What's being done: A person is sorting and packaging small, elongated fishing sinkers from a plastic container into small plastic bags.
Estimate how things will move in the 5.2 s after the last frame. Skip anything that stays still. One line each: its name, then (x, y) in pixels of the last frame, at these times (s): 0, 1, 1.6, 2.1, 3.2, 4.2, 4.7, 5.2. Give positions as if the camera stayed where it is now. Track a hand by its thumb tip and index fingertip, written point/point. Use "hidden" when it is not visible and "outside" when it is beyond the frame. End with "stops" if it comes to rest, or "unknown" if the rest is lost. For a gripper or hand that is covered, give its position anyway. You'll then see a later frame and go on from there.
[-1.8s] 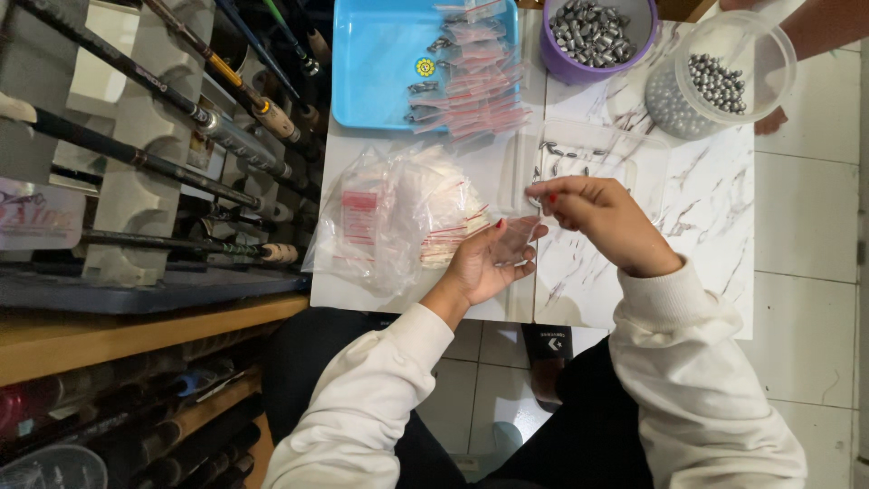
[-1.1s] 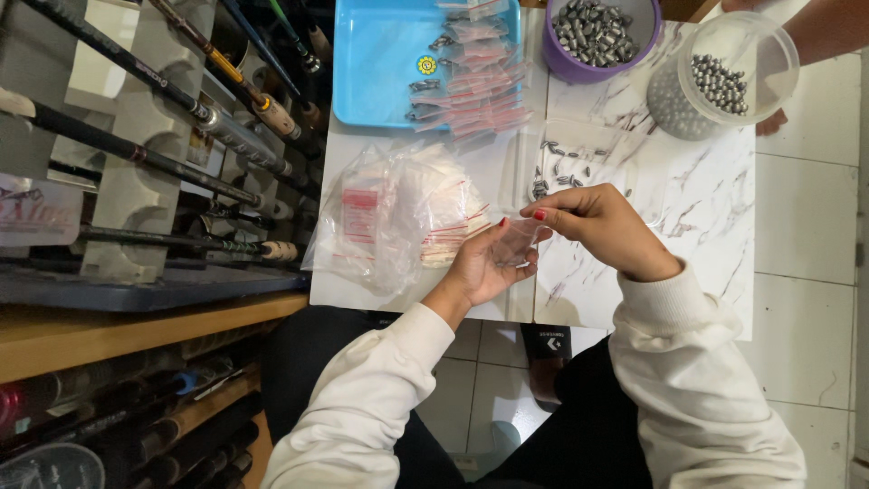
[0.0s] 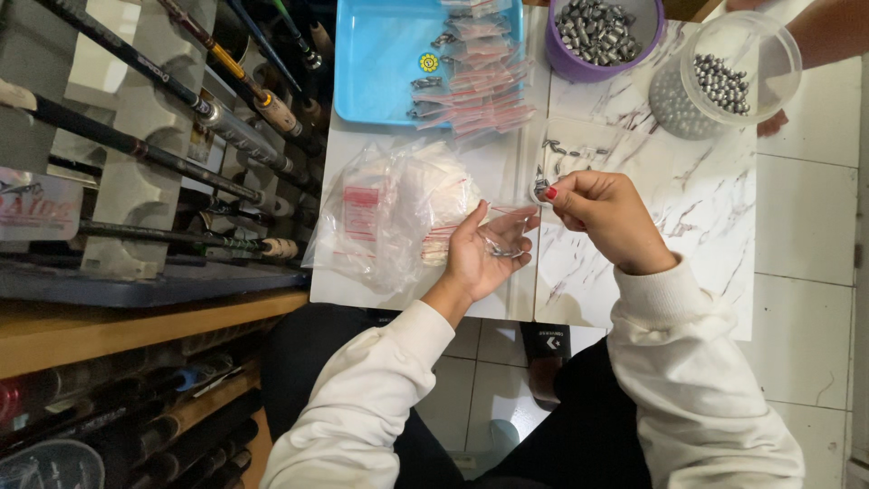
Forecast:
left hand: (482, 204)/(528, 208) (507, 208)/(532, 216) stops
right hand: (548, 191)/(548, 201) (544, 202)/(531, 192) (552, 186)/(536, 175) (585, 176)/(572, 153) (576, 169)/(561, 157) (573, 179)/(561, 155) (542, 201)/(527, 190) (548, 180)/(537, 178)

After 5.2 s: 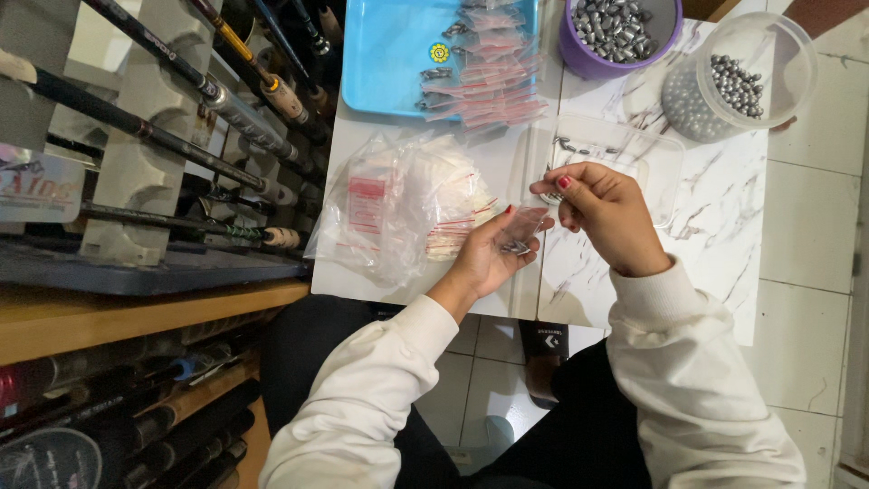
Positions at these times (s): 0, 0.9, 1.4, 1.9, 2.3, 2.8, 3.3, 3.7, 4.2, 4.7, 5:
small clear zip bag: (520, 231) (521, 231) (524, 232) (539, 218) (535, 218) (520, 215) (519, 219) (518, 219) (506, 203) (448, 70) hidden
left hand: (510, 203)/(540, 210) (509, 203)/(541, 210) (510, 200)/(546, 216) (534, 216)/(541, 198) (529, 209)/(531, 203) (513, 203)/(515, 202) (515, 200)/(513, 202) (518, 203)/(519, 204) (447, 182)/(452, 167) (415, 165)/(419, 152) (404, 159)/(410, 145)
right hand: (560, 177)/(548, 175) (546, 188)/(551, 189) (546, 230)/(547, 202) (550, 224)/(552, 220) (538, 225)/(543, 222) (528, 216)/(539, 213) (520, 218)/(523, 214) (518, 217)/(522, 211) (512, 197)/(518, 190) (451, 62)/(452, 54) (447, 158)/(444, 142)

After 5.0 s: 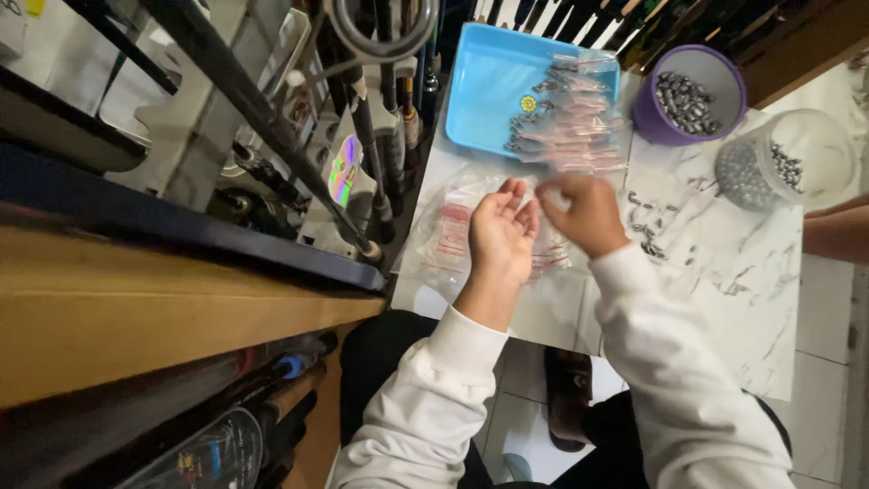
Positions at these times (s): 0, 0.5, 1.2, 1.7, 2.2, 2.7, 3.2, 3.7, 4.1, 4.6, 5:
small clear zip bag: hidden (549, 251) (609, 246) (611, 246) (611, 254) (618, 259) (612, 260) (620, 267) (617, 267) (621, 234) (616, 255)
left hand: (509, 195)/(511, 183) (516, 196)/(520, 181) (597, 249)/(597, 239) (604, 249)/(605, 242) (615, 249)/(608, 251) (619, 258)/(617, 257) (606, 260)/(603, 264) (615, 265)/(613, 277) (614, 268)/(602, 279) (619, 240)/(612, 262) (610, 237)/(615, 242)
right hand: (537, 199)/(537, 184) (552, 252)/(550, 245) (621, 245)/(618, 234) (618, 249)/(620, 239) (614, 268)/(619, 255) (631, 262)/(622, 255) (618, 270)/(617, 261) (624, 272)/(620, 267) (614, 271)/(614, 269) (644, 247)/(641, 240) (628, 259)/(627, 249)

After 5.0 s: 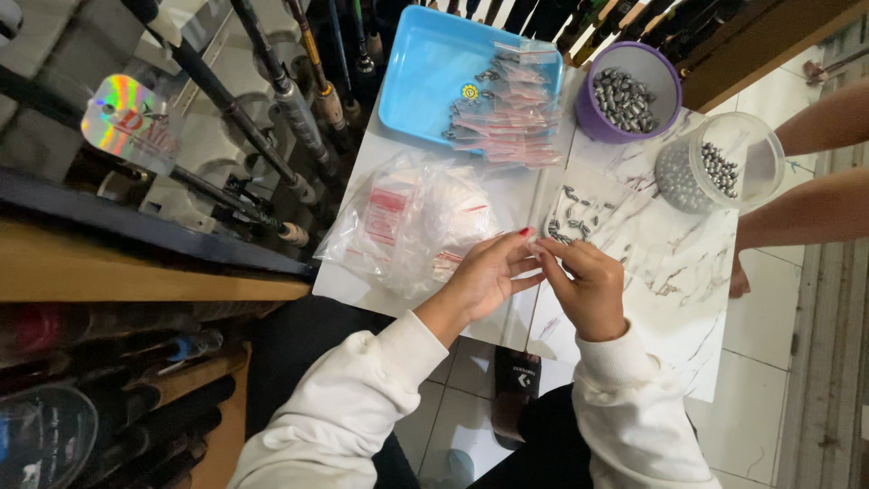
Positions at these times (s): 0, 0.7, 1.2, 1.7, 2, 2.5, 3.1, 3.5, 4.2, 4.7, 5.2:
small clear zip bag: (532, 249) (519, 242) (519, 263) (525, 261) (523, 260) (523, 257) (526, 249) (512, 241) (531, 270) (524, 260) (509, 246)
left hand: (528, 230)/(535, 236) (503, 212)/(505, 225) (509, 229)/(537, 247) (504, 230)/(537, 244) (505, 232)/(536, 247) (502, 227)/(536, 242) (478, 208)/(524, 203) (467, 203)/(514, 194) (546, 255)/(562, 256) (528, 230)/(544, 242) (499, 208)/(537, 225)
right hand: (542, 253)/(540, 243) (563, 247)/(560, 228) (517, 260)/(525, 249) (553, 250)/(532, 243) (545, 249)/(530, 244) (535, 257)/(531, 244) (555, 257)/(547, 255) (545, 252)/(547, 242) (556, 270)/(548, 266) (587, 227)/(586, 218) (561, 225)/(563, 221)

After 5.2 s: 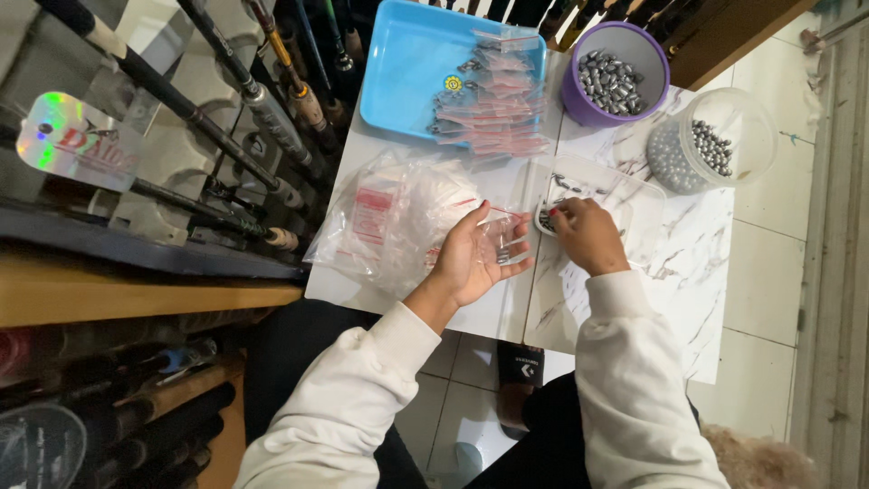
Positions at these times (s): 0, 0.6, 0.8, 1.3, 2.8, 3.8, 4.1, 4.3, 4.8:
small clear zip bag: (500, 239) (499, 237) (500, 236) (504, 236) (523, 248) stops
handful of silver fishing sinkers: hidden hidden (545, 240) (586, 202) (547, 221) (544, 220) (554, 199) (565, 202) (548, 217)
left hand: (487, 201)/(527, 216) (486, 202)/(520, 210) (486, 201)/(521, 209) (479, 203)/(523, 207) (514, 224)/(537, 229) (516, 225)/(543, 232) (513, 223)/(544, 230) (511, 222)/(540, 228) (517, 227)/(544, 234)
right hand: (554, 214)/(556, 210) (545, 236)/(542, 235) (545, 242)/(540, 237) (589, 196)/(579, 191) (537, 220)/(540, 212) (544, 219)/(539, 215) (577, 220)/(555, 199) (575, 212)/(561, 200) (544, 215)/(548, 220)

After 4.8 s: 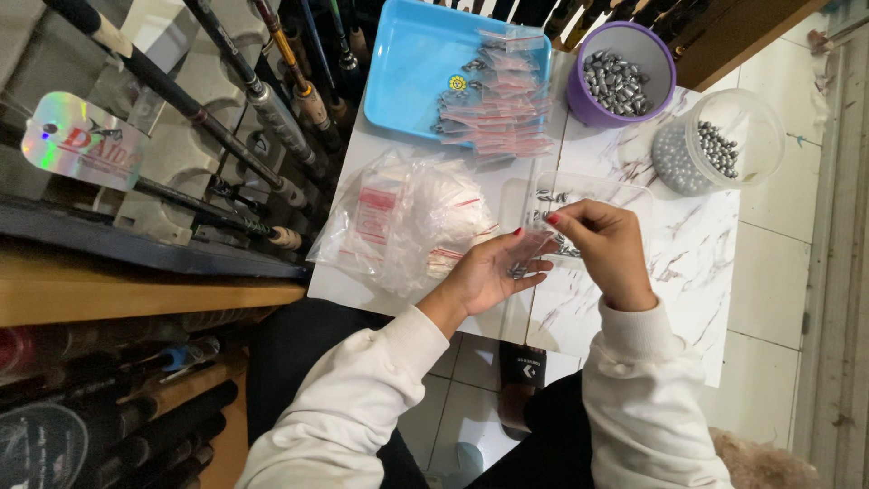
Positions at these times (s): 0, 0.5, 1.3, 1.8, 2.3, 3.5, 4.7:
handful of silver fishing sinkers: (550, 217) (582, 210) (577, 204) (583, 206) (549, 217) (552, 220) hidden
right hand: (546, 216)/(550, 221) (594, 213)/(584, 192) (582, 209)/(573, 194) (593, 212)/(579, 187) (553, 221)/(549, 206) (552, 220)/(554, 200) (546, 237)/(552, 194)

